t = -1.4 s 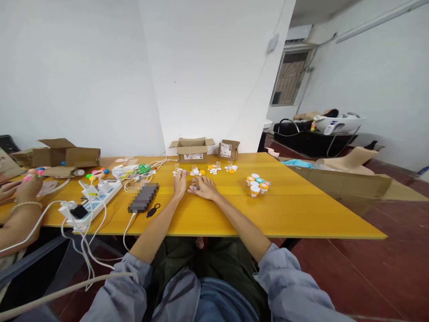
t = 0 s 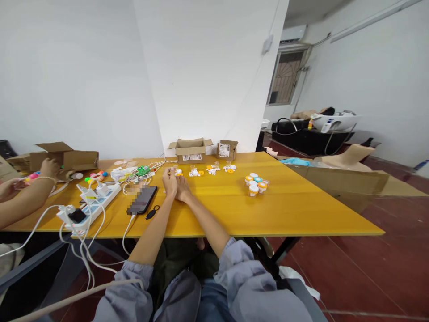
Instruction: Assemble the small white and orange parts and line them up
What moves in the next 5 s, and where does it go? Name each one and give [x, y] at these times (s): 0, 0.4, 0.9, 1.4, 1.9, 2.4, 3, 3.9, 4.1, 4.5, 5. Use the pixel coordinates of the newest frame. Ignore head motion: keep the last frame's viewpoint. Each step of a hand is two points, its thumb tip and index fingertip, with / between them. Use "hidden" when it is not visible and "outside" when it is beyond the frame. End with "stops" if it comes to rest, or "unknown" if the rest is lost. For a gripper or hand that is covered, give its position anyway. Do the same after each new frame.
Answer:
small clear plastic cup: [247, 182] [247, 182] hidden hidden hidden [214, 186] [209, 190] [206, 189] stops
small round white lid: [248, 178] [248, 178] hidden hidden hidden [215, 184] [209, 190] [206, 188] stops
left hand: [172, 168]/[175, 171] [193, 179]/[196, 180] [198, 189]/[202, 190] [198, 189]/[202, 189] [201, 191]/[204, 188] [208, 193]/[210, 191] [210, 196]/[210, 195] [209, 192]/[206, 191] stops
right hand: [168, 191]/[169, 179] [185, 199]/[188, 179] [232, 184]/[228, 177] [240, 185]/[235, 187] [211, 182]/[207, 183] [214, 177]/[210, 184] [206, 179]/[202, 177] [204, 183]/[208, 189] [205, 186]/[204, 186] [202, 188]/[203, 184] [201, 188]/[201, 182]

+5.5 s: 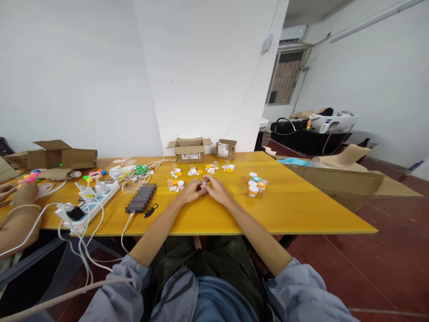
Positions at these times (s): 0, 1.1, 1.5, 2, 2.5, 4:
small clear plastic cup: [203, 187] [203, 186] [202, 186] [202, 187] [202, 186] [207, 179]

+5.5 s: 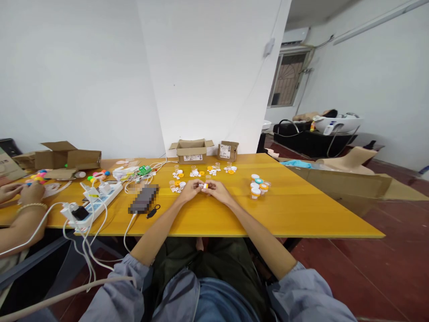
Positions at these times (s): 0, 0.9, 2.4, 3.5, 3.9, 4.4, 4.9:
small round white lid: [205, 186] [204, 186] [205, 187] [212, 187] [217, 183] hidden hidden
right hand: [200, 191]/[202, 189] [200, 191]/[199, 191] [199, 191]/[199, 191] [209, 188]/[208, 184] [216, 186]/[216, 184] [209, 187]/[207, 184] [210, 188]/[204, 182]

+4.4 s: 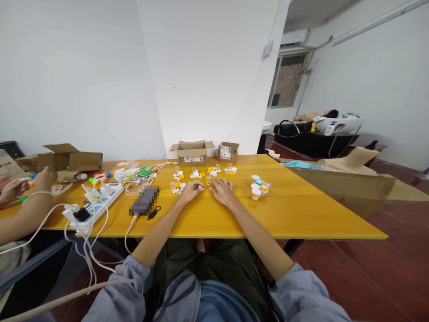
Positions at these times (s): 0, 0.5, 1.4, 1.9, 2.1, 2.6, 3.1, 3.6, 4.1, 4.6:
right hand: [210, 188]/[208, 185] [210, 189]/[204, 183] [204, 190]/[201, 188] [205, 189]/[202, 189] [205, 188]/[202, 189] [206, 189]/[202, 188] [207, 190]/[203, 189] [204, 186]/[202, 190] [204, 185]/[205, 191] [204, 184]/[207, 194]

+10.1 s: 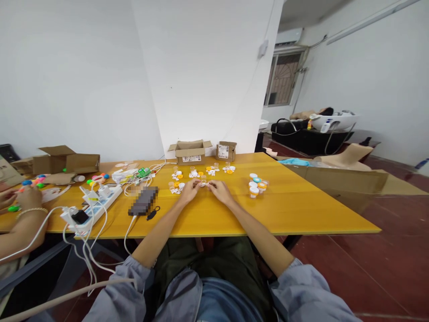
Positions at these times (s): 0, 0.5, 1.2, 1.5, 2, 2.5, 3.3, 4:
right hand: [205, 186]/[205, 190] [203, 186]/[200, 189] [204, 186]/[204, 192] [204, 186]/[205, 192] [204, 184]/[206, 192] [208, 187]/[209, 191] [213, 184]/[210, 183] [211, 189]/[207, 188]

